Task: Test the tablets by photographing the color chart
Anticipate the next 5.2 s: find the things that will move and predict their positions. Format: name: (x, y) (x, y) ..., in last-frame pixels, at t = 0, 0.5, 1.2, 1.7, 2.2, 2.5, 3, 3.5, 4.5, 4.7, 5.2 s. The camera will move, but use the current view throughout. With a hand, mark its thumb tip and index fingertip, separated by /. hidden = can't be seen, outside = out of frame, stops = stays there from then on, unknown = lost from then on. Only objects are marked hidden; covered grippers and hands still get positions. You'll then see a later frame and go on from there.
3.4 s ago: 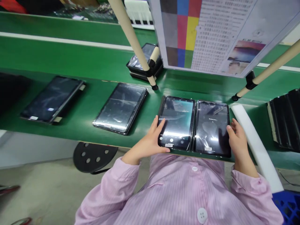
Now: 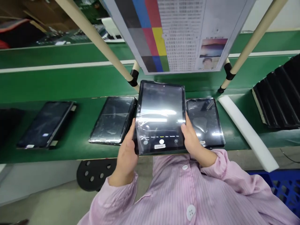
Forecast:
black tablet with protective film: (161, 117) (203, 121) stops
black tablet with protective film: hidden (160, 120) (160, 120) (160, 120) (160, 120) (160, 120) (160, 120) (160, 120) (158, 119) (156, 118) (159, 110)
white foam strip: (247, 132) (247, 132) (243, 107) (215, 115) (215, 114) (214, 115) (240, 125) (241, 118) (250, 132) stops

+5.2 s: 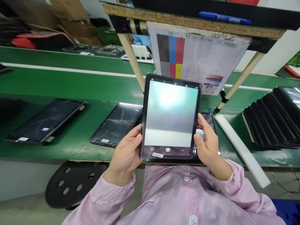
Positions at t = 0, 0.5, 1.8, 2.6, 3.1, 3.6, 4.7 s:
black tablet with protective film: (206, 128) (206, 128) (206, 128) (206, 128) (206, 128) (204, 135) (189, 97)
black tablet with protective film: (170, 119) (188, 99) (173, 117) (163, 130) (167, 129) stops
left hand: (145, 133)/(147, 123) (176, 152)/(144, 117) (146, 133)/(143, 117) (147, 129)/(147, 122) (190, 157)/(191, 140) (189, 147)/(185, 133) (182, 141)/(144, 119)
right hand: (196, 134)/(197, 114) (218, 113)/(194, 102) (211, 122)/(205, 89) (224, 128)/(222, 120) (226, 138)/(220, 134) (220, 130)/(214, 125) (215, 116)/(196, 112)

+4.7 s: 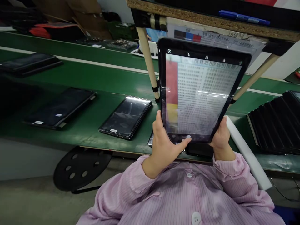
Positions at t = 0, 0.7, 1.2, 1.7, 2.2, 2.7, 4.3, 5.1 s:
black tablet with protective film: (199, 94) (187, 107) (204, 122) (205, 132) (204, 132) (204, 132) (210, 133) (224, 131)
left hand: (190, 136)/(158, 110) (161, 120)/(163, 110) (181, 125)/(180, 116) (197, 134)/(193, 116) (165, 126)/(169, 121) (171, 129)/(175, 124) (202, 137)/(199, 124) (216, 144)/(205, 122)
right hand: (225, 114)/(204, 109) (227, 125)/(214, 107) (250, 119)/(242, 97) (227, 118)/(221, 111) (212, 129)/(205, 124) (221, 132)/(212, 133) (221, 137)/(224, 127) (239, 137)/(238, 123)

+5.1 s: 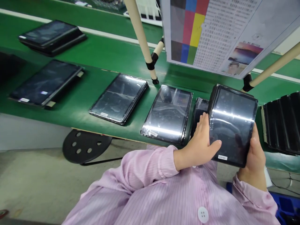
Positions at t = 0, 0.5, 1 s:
black tablet with protective film: (232, 126) (212, 127) (221, 127)
left hand: (219, 142)/(209, 113) (202, 129)/(193, 116) (207, 132)/(198, 108)
right hand: (250, 136)/(251, 118) (231, 126)/(228, 118) (253, 133)/(243, 113)

